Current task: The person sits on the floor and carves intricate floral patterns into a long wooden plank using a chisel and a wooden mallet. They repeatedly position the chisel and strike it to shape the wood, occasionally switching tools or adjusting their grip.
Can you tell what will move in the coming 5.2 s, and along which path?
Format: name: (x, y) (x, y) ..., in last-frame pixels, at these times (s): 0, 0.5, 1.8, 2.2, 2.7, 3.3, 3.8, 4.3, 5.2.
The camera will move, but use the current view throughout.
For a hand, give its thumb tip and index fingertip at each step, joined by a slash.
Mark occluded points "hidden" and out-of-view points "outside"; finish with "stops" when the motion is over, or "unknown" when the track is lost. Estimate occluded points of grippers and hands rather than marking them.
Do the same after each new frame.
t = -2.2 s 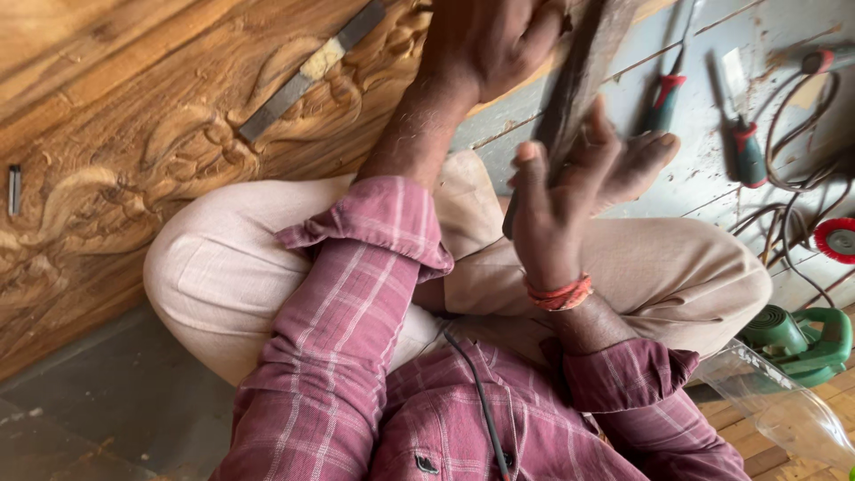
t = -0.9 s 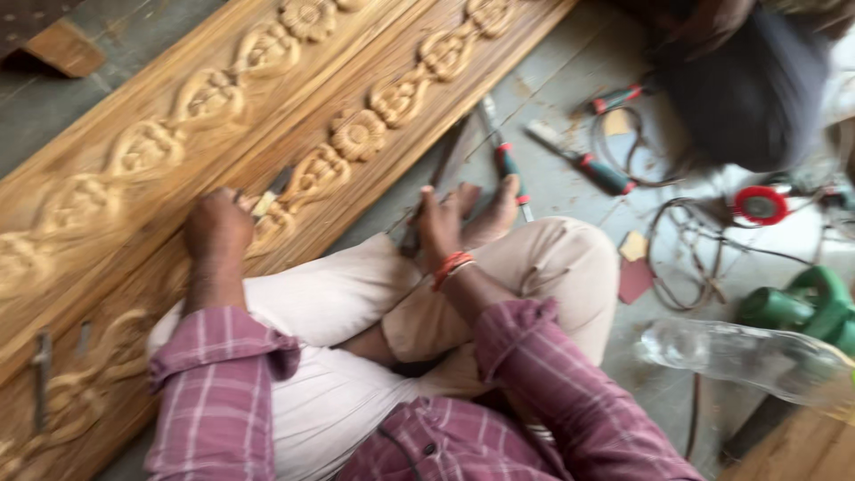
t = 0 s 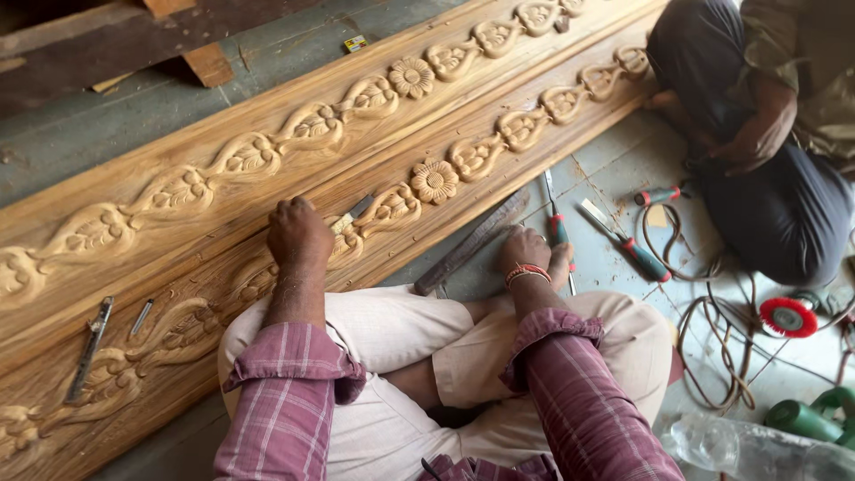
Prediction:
flat steel chisel with taped middle: (341, 223) (330, 219) (271, 289) (266, 291) (293, 251) (324, 205) (324, 209) (308, 205) hidden
small folded sandpaper piece: (463, 235) (388, 205) hidden hidden hidden hidden hidden hidden hidden
left hand: (317, 222)/(297, 208) (315, 212)/(315, 217) (306, 202)/(296, 203) (307, 198)/(295, 201) (311, 193)/(307, 198) (316, 197)/(304, 197) (319, 214)/(307, 217) (299, 206)/(292, 220) (307, 200)/(296, 210)
right hand: (511, 241)/(518, 237) (410, 211)/(413, 207) (366, 227)/(350, 215) (368, 229)/(345, 213) (395, 228)/(375, 220) (376, 220)/(357, 210) (368, 225)/(355, 215) (377, 214)/(358, 209) (363, 231)/(354, 221)

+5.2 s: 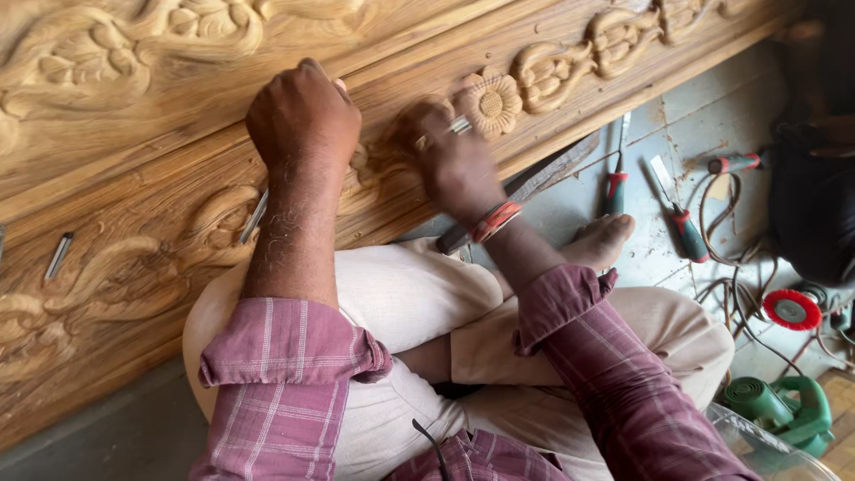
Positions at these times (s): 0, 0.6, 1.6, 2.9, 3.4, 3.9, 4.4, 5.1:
flat steel chisel with taped middle: hidden hidden hidden hidden hidden (351, 109) (356, 127) (338, 184)
left hand: (332, 95)/(313, 105) (332, 94)/(316, 105) (331, 106)/(327, 104) (322, 106)/(327, 89) (324, 106)/(325, 98) (323, 122)/(316, 132) (331, 131)/(324, 137) (481, 225)/(496, 173)
right hand: (404, 157)/(394, 138) (404, 168)/(391, 149) (412, 146)/(392, 118) (393, 139)/(375, 124) (395, 131)/(382, 126) (403, 128)/(390, 120) (431, 129)/(419, 121) (548, 203)/(542, 192)

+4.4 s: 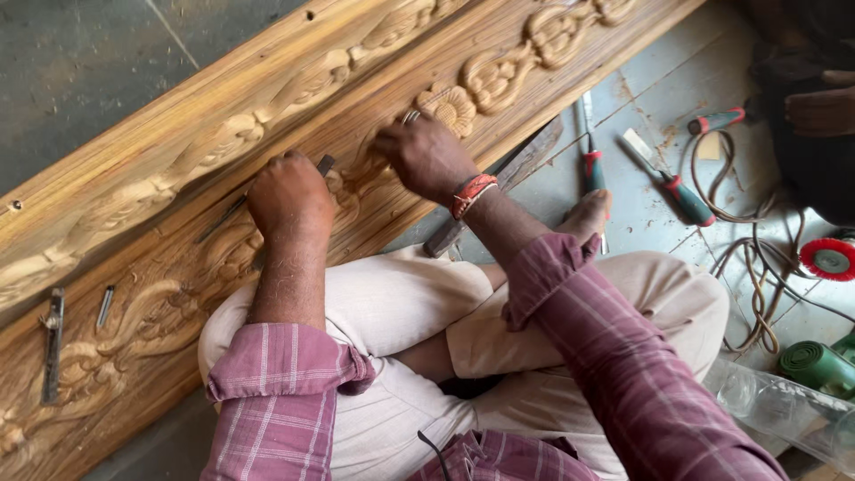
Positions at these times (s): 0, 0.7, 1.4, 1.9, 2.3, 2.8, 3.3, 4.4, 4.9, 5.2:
flat steel chisel with taped middle: (322, 168) (311, 224) stops
small folded sandpaper piece: hidden (469, 224) (461, 236) (416, 176) (420, 192) (398, 213) (491, 194) outside (446, 11) outside
left hand: (301, 177)/(297, 183) (440, 238)/(445, 188) (447, 230)/(437, 218) (419, 183)/(412, 172) (419, 194)/(416, 186) (406, 212)/(397, 209) (495, 233)/(487, 209) (364, 77)/(317, 10) stops
right hand: (387, 156)/(377, 152) (491, 208)/(485, 199) (483, 218)/(478, 213) (639, 158)/(624, 146) (631, 177)/(623, 166) (614, 186)/(604, 176) (491, 197)/(478, 188) (472, 5)/outside outside outside

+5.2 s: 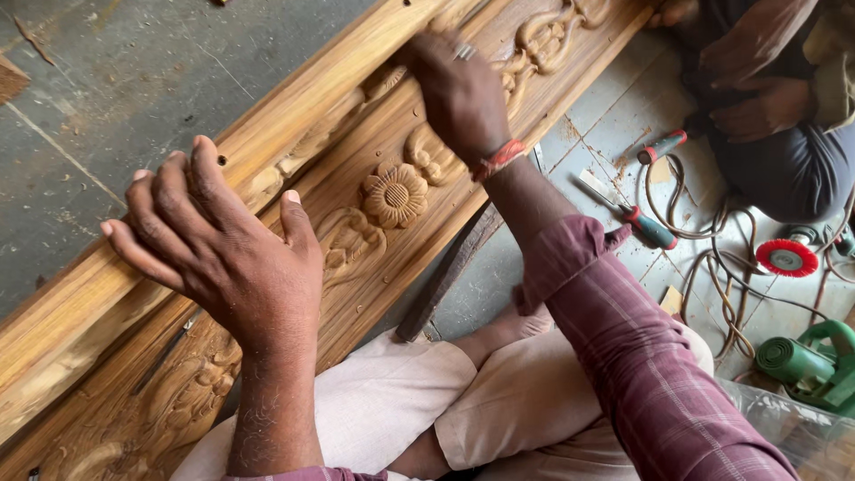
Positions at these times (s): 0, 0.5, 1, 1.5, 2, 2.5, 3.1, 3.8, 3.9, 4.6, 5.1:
small folded sandpaper piece: (397, 60) (408, 52) (397, 49) (397, 45) (368, 81) (374, 90) (385, 82) (391, 82) (407, 58) (465, 216) (472, 276)
left hand: (279, 204)/(196, 158) (279, 205)/(195, 159) (279, 207)/(192, 155) (272, 213)/(195, 158) (278, 205)/(190, 154) (281, 203)/(190, 151) (285, 213)/(200, 158) (287, 216)/(209, 157) (288, 217)/(211, 155) (284, 221)/(209, 170) (307, 286)/(303, 280)
right hand: (412, 57)/(392, 53) (416, 61)/(402, 54) (422, 50)/(402, 44) (410, 49)/(390, 41) (385, 75)/(372, 63) (396, 68)/(385, 55) (400, 72)/(382, 69) (415, 77)/(404, 68) (416, 75)/(406, 63) (475, 208)/(468, 193) (480, 265)/(474, 247)

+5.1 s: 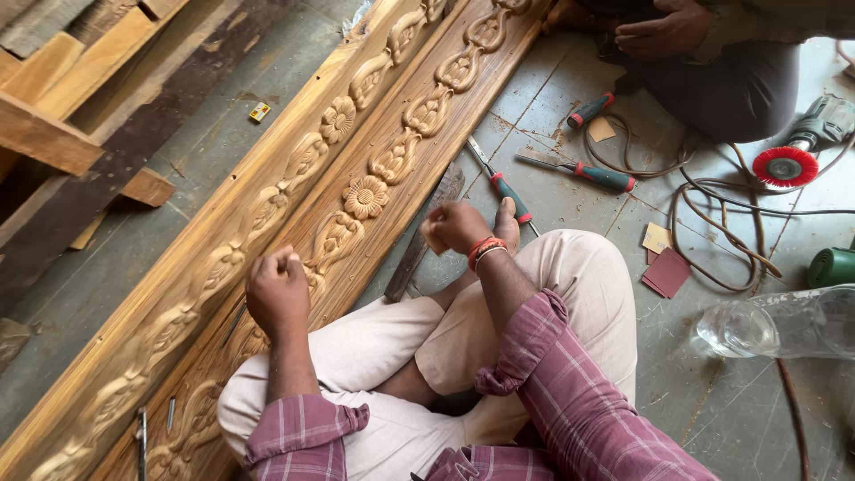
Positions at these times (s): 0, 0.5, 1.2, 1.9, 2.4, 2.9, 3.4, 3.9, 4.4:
small folded sandpaper piece: (433, 237) (431, 198) (333, 114) (328, 108) (323, 113) (317, 115) (300, 122) stops
left hand: (293, 256)/(292, 254) (317, 262)/(315, 260) (321, 252)/(319, 252) (327, 247)/(325, 246) stops
right hand: (432, 225)/(429, 215) (432, 192)/(429, 186) (335, 111)/(327, 105) (332, 111)/(322, 105) (331, 112)/(324, 106) (343, 107)/(330, 101) (315, 126)/(306, 118) (317, 128)/(299, 126) (314, 117)/(297, 110)

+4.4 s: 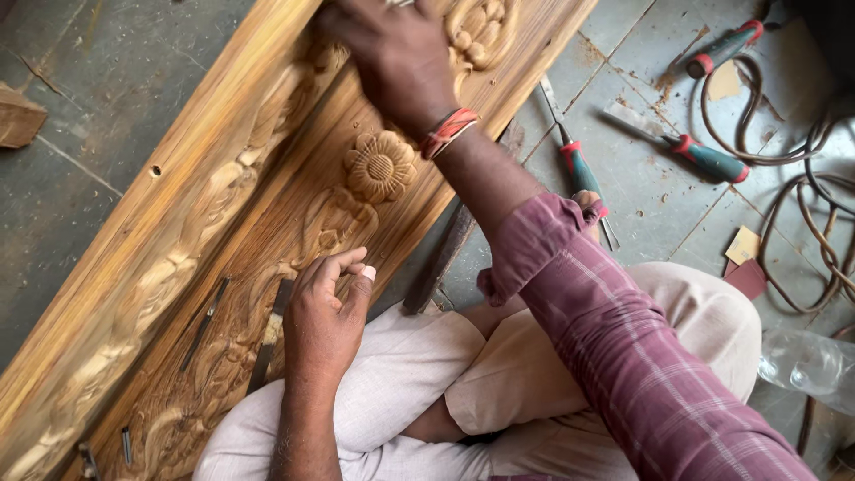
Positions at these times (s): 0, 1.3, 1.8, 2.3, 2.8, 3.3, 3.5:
small folded sandpaper piece: (321, 27) hidden hidden hidden (409, 326) (413, 365) (331, 227)
left hand: (369, 271)/(360, 255) (379, 276)/(368, 259) (372, 284)/(365, 267) (360, 267)/(351, 248) (396, 319)/(416, 274) (406, 330)/(408, 290) (350, 234)/(331, 233)
right hand: (348, 28)/(317, 12) (363, 33)/(352, 22) (387, 176)/(386, 164) (436, 220)/(424, 186) (413, 323)/(394, 305) (447, 314)/(442, 284) (584, 200)/(574, 176)

